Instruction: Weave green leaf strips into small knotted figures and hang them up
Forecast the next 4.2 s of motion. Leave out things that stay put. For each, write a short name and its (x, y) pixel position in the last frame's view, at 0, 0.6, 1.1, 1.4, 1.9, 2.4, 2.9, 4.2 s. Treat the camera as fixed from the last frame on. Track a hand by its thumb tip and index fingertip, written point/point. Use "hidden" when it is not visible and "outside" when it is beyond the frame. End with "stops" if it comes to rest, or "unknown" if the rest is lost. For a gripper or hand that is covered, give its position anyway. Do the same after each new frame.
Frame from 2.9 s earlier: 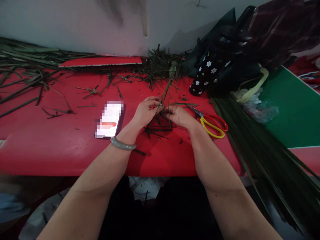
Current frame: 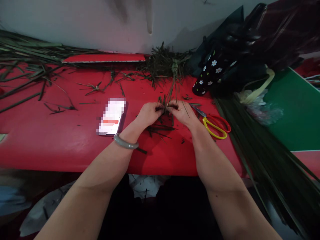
right hand: (168, 108)/(166, 109) (167, 108)/(165, 108) (167, 108)/(166, 109) (166, 108)/(165, 108) (166, 108)/(165, 108) (167, 107)/(165, 107) (167, 107)/(166, 107) (168, 101)/(168, 108)

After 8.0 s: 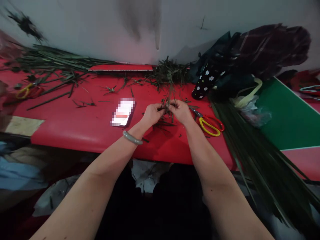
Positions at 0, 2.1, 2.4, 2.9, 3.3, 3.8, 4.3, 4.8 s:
woven green leaf figure: (169, 95) (163, 110) (162, 111) (161, 114) (160, 113) (171, 119) (178, 125) (168, 116)
left hand: (167, 110)/(167, 111) (160, 128)/(160, 128) (159, 128)/(160, 128) (158, 129)/(160, 127) (158, 129)/(161, 127) (161, 132)/(162, 129) (161, 135)/(162, 132) (159, 135)/(162, 134)

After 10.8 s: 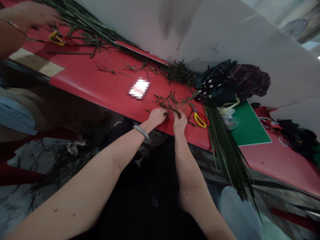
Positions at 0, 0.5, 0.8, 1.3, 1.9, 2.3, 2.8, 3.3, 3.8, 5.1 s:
right hand: (175, 113)/(176, 110) (175, 113)/(173, 114) (171, 113)/(169, 113) (170, 114)/(169, 115) (171, 114)/(169, 114) (171, 114)/(170, 113) (181, 111)/(178, 111) (172, 113)/(169, 113) (170, 114)/(169, 113) (169, 115)/(167, 114)

